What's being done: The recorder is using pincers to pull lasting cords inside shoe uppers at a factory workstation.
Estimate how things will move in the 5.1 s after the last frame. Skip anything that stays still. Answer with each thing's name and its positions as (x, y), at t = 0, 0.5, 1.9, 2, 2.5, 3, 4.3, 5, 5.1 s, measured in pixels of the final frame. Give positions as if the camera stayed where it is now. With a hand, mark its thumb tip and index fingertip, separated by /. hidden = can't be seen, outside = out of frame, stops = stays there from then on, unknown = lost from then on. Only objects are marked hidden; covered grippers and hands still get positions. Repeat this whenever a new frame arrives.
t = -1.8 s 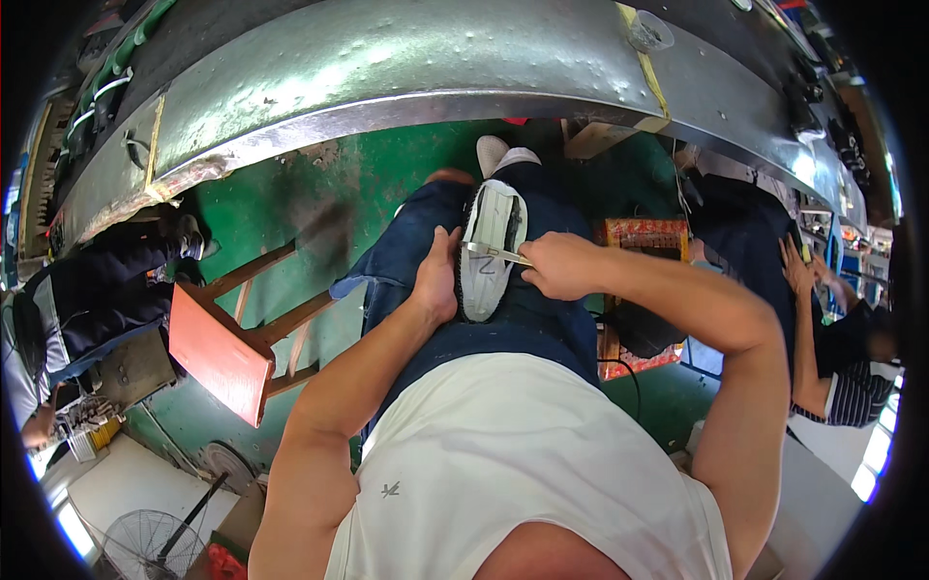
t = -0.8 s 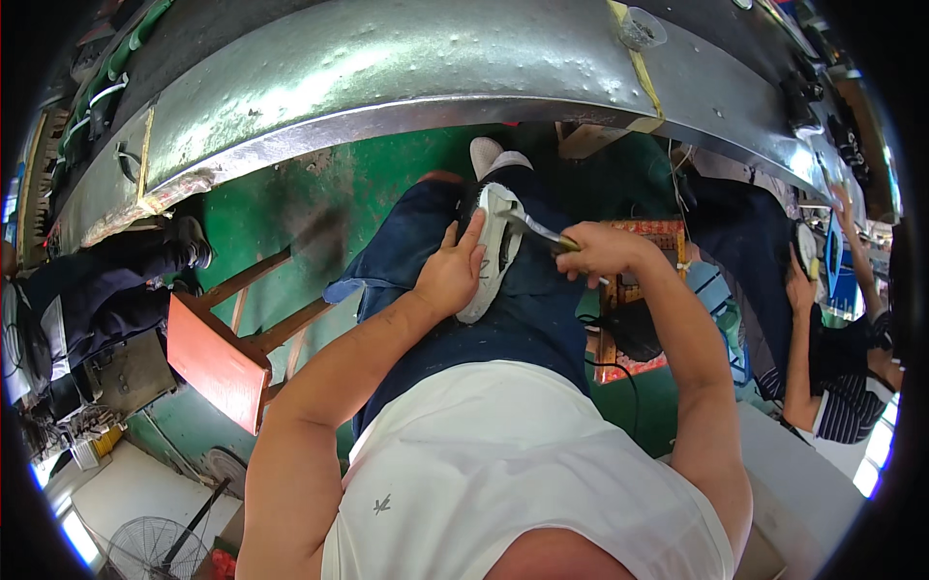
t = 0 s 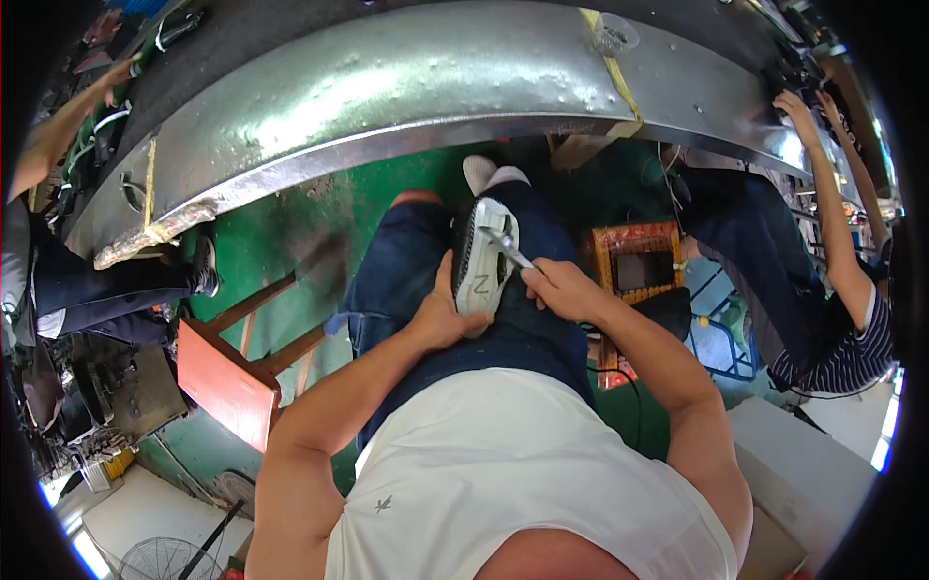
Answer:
metal lasting pincers: (512, 252) (574, 258) (528, 266) (534, 269) (534, 266) (535, 272) (533, 252) (552, 259) (547, 233)
black boot on green last: (485, 258) (473, 249) (505, 240) (515, 244) (498, 248) (498, 232) (511, 241) stops
left hand: (478, 301)/(446, 250) (505, 203)/(489, 177) (486, 274)/(481, 277) (489, 274)/(484, 276) (481, 262)/(475, 237) (489, 284)/(472, 237) (495, 262)/(477, 214) (498, 259)/(505, 219) (499, 257)/(505, 219)
right hand: (525, 274)/(534, 291) (567, 276)/(560, 278) (564, 300)/(566, 292) (556, 295)/(564, 295) (556, 277)/(562, 268) (564, 282)/(566, 267) (544, 277)/(547, 290) (556, 273)/(550, 288) (550, 251)/(547, 271)

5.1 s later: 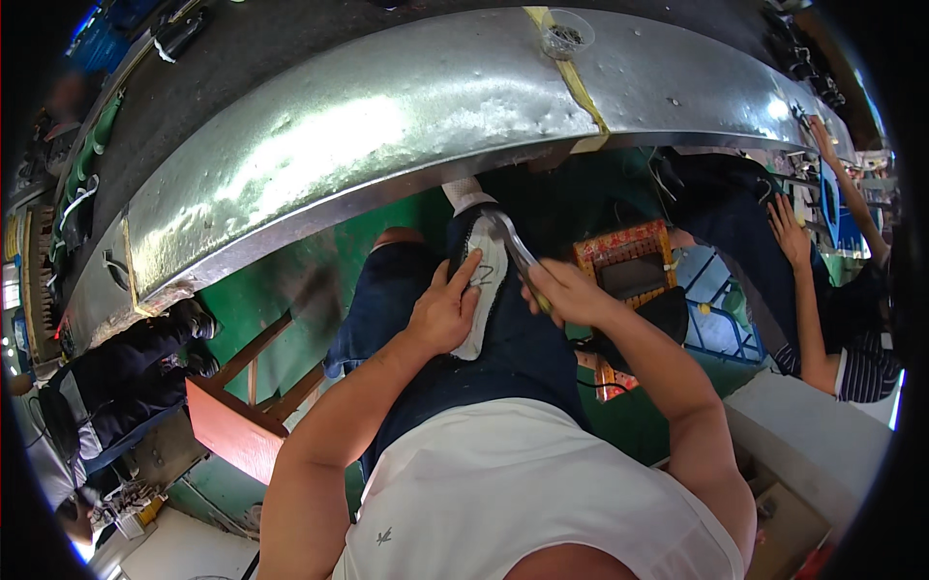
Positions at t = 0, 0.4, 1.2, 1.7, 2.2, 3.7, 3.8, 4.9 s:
metal lasting pincers: (520, 258) (501, 243) (505, 290) (540, 279) (542, 269) (525, 270) stops
black boot on green last: (478, 283) (477, 283) (477, 284) (478, 267) (360, 117) outside stops
left hand: (473, 289)/(475, 249) (473, 291)/(446, 246) (464, 327)/(438, 264) (484, 312)/(438, 239) (314, 137)/(393, 114) (497, 214)/(522, 130) (440, 547)/(577, 487) outside
right hand: (524, 278)/(525, 296) (509, 261)/(523, 280) (517, 311)/(530, 310) (549, 295)/(533, 311) (555, 285)/(537, 302) (540, 279)/(522, 300) (533, 276)/(518, 297) (529, 280)/(517, 301)

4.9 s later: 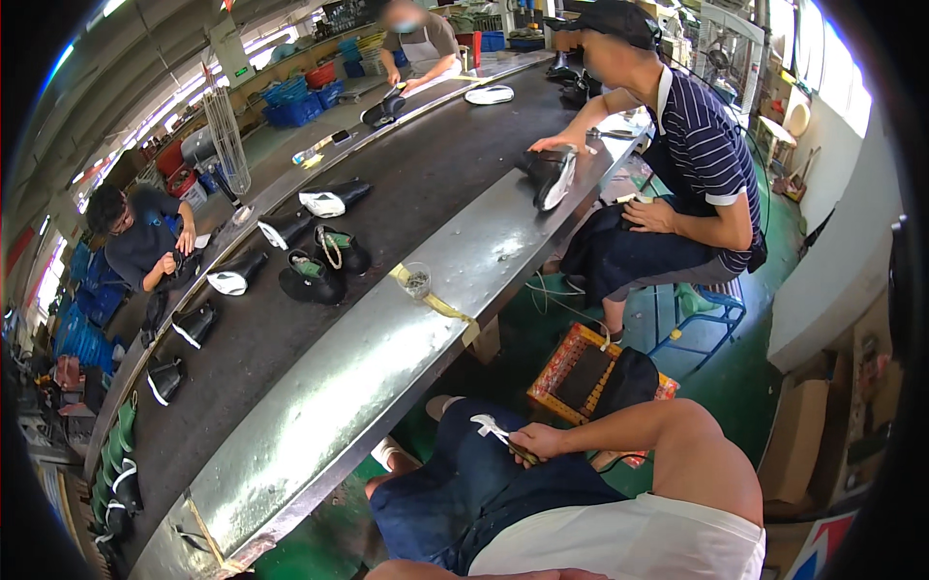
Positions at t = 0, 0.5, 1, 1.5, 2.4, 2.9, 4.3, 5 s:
metal lasting pincers: (501, 434) (508, 425) (504, 420) (501, 414) (488, 412) (480, 411) (459, 390) (439, 402)
black boot on green last: (165, 380) (165, 380) (165, 380) (165, 380) (178, 361) (153, 367) (407, 496) (408, 499)
right hand: (510, 435)/(514, 454) (518, 428)/(522, 448) (519, 432)/(529, 440) (513, 426)/(520, 434) (487, 411)/(490, 419) (476, 415)/(484, 425) (468, 456)/(454, 435) (462, 465)/(451, 447)

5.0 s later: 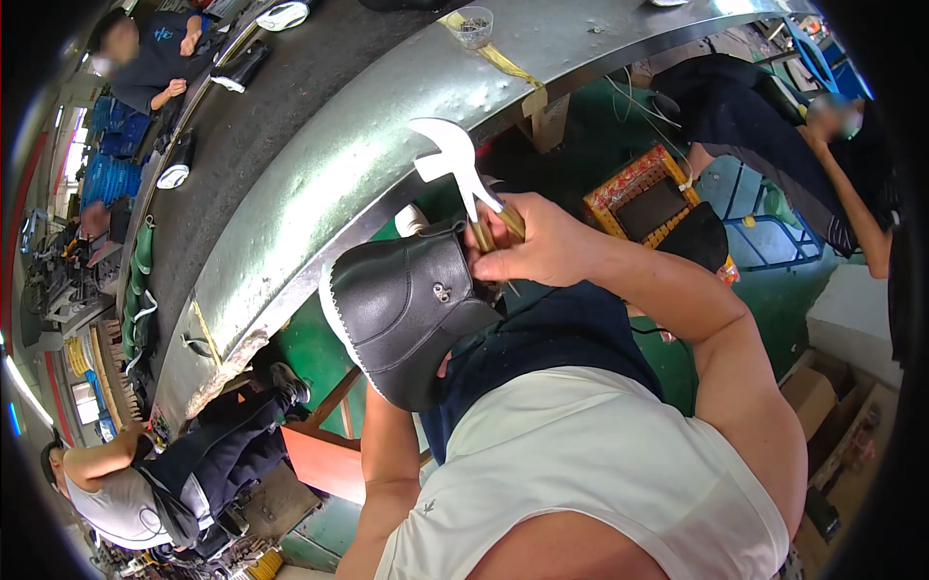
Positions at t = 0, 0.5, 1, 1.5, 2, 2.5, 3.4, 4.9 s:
metal lasting pincers: (469, 183) (488, 182) (533, 119) (475, 99) (380, 145) (384, 132) hidden (507, 279)
black boot on green last: (402, 312) (383, 315) (360, 315) (356, 331) (353, 344) (357, 342) (344, 313) (455, 306)
left hand: (399, 295)/(439, 296) (394, 312)/(433, 315) (390, 318)/(410, 314) (356, 335)/(411, 350) (363, 321)/(416, 342) (369, 306)/(418, 337) (380, 304)/(424, 325) (450, 257)/(442, 231)
right hand: (481, 279)/(473, 250) (482, 276)/(472, 250) (516, 196)/(510, 170) (495, 185)/(450, 140) (411, 266)/(352, 181) (404, 308)/(369, 221) (496, 175)/(496, 149) (522, 311)/(517, 307)

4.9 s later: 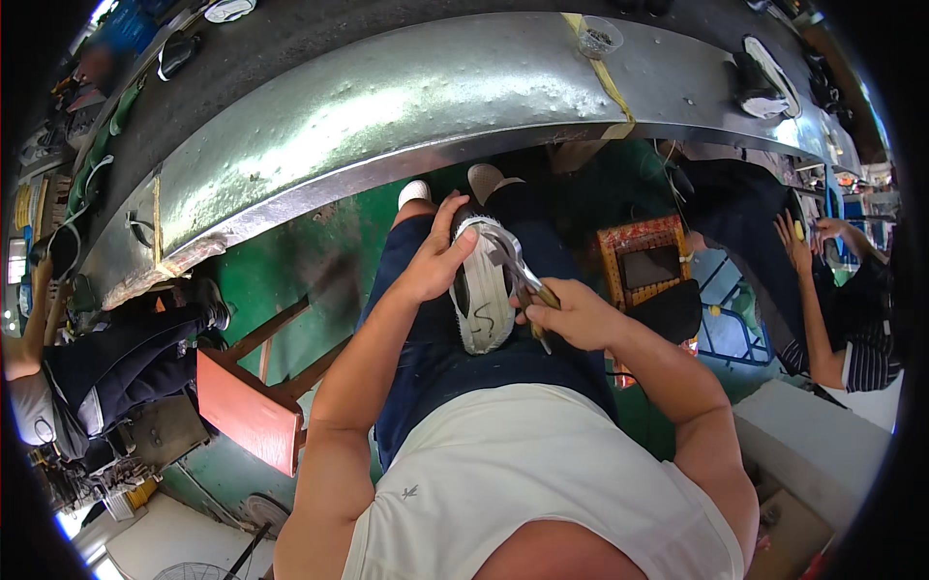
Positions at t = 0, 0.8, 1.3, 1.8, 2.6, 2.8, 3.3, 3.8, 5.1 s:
metal lasting pincers: (523, 275) (517, 256) (530, 228) (521, 239) (562, 268) (536, 301) (510, 277) (523, 273) (521, 256)
black boot on green last: (482, 284) (485, 281) (486, 276) (482, 278) (498, 275) (503, 268) (501, 275) (493, 259) (503, 269)
left hand: (472, 231)/(466, 202) (483, 224)/(478, 205) (478, 248)/(470, 202) (463, 292)/(455, 270) (488, 317)/(460, 264) (498, 314)/(456, 267) (475, 288)/(472, 266) (457, 257)/(456, 250) (492, 293)/(459, 260)
right hand: (528, 312)/(519, 306) (533, 292)/(543, 285) (526, 254)/(532, 259) (502, 270)/(515, 266) (560, 304)/(552, 290) (566, 336)/(556, 309) (556, 297)/(559, 290) (548, 294)/(549, 281) (534, 274)/(547, 284)

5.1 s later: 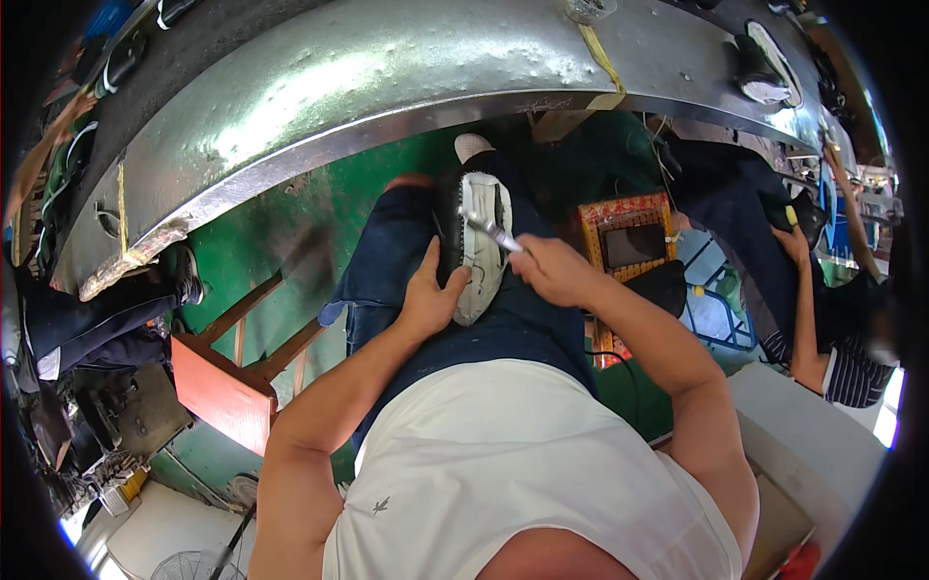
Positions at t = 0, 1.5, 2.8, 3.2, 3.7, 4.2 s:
metal lasting pincers: (496, 233) (511, 259) (494, 224) (520, 223) (505, 179) (499, 228)
black boot on green last: (478, 246) (489, 234) (478, 221) stops
left hand: (465, 273)/(431, 236) (466, 262)/(465, 257) (469, 232)/(454, 187) (479, 231)/(480, 191) (480, 236)/(485, 199) (483, 247)/(443, 198)
right hand: (510, 254)/(524, 264) (544, 290)/(542, 265) (495, 253)/(498, 265) (539, 247)/(525, 258) (517, 204)/(529, 231) (516, 252)/(527, 255)

